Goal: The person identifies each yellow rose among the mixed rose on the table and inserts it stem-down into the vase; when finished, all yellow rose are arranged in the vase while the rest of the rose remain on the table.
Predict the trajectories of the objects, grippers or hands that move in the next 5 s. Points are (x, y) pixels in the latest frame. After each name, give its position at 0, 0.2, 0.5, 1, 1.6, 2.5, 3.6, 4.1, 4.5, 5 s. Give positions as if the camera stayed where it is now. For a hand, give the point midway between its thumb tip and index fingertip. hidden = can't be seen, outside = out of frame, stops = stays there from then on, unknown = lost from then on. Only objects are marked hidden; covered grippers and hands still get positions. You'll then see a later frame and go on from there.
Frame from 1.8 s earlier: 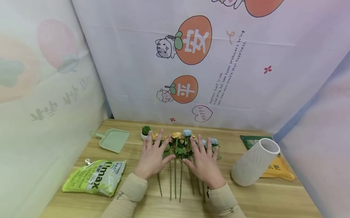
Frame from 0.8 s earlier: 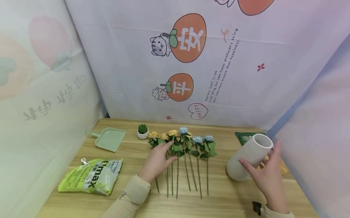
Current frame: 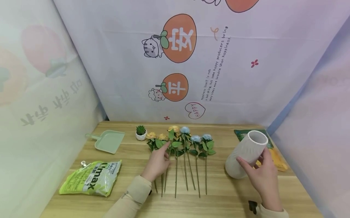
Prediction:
yellow rose: (170, 151) (171, 147) (183, 128) (222, 79) (257, 91) (253, 111) (253, 127) (255, 126) stops
left hand: (173, 151) (175, 147) (187, 129) (228, 90) (264, 98) (258, 119) (258, 131) (257, 132) (257, 131) (235, 123)

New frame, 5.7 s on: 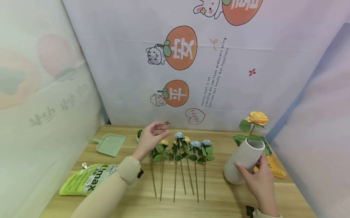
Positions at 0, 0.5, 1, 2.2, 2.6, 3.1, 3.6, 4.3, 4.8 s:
yellow rose: (152, 163) (152, 163) (151, 162) (150, 158) (152, 153) (157, 140) (178, 127) (213, 120) (229, 112)
left hand: (171, 129) (157, 151) (156, 158) (155, 155) (156, 149) (162, 137) (183, 124) (216, 115) (233, 108)

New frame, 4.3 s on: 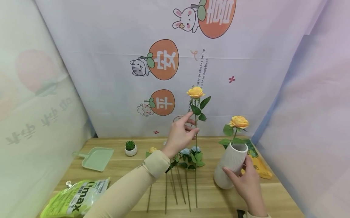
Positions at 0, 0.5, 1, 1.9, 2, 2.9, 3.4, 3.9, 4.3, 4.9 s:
yellow rose: (196, 124) (210, 115) (224, 103) (230, 109) (231, 111) (234, 131) (236, 135) stops
left hand: (200, 120) (215, 113) (228, 100) (235, 105) (236, 107) (236, 128) (236, 132) (236, 132) (229, 132) (199, 139)

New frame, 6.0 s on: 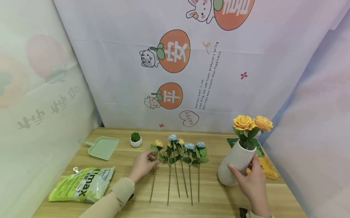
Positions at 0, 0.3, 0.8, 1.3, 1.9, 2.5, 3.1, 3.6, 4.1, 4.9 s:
yellow rose: (156, 165) (157, 166) (156, 167) (154, 166) (156, 157) (169, 151) (194, 139) (218, 122) (229, 107) (241, 102)
left hand: (162, 157) (162, 160) (161, 161) (160, 159) (161, 150) (170, 142) (187, 129) (213, 116) (228, 102) (241, 96)

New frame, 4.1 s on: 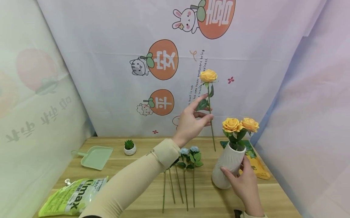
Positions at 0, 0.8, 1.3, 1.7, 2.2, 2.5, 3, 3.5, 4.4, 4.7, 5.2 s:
yellow rose: (210, 109) (222, 104) (225, 109) (226, 115) (226, 120) (225, 122) (227, 125) (226, 130) (227, 133) stops
left hand: (215, 105) (226, 99) (230, 105) (231, 112) (231, 118) (231, 122) (230, 127) (229, 137) (230, 143) (230, 142) (227, 142)

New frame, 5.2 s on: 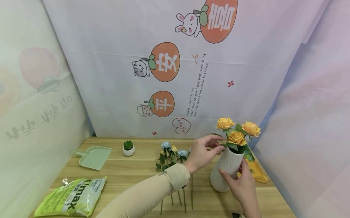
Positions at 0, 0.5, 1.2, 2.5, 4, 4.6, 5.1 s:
yellow rose: (162, 205) (162, 205) (162, 205) (164, 176) (161, 176) (163, 175) (164, 175)
left hand: (227, 144) (215, 141) (179, 146) (167, 169) stops

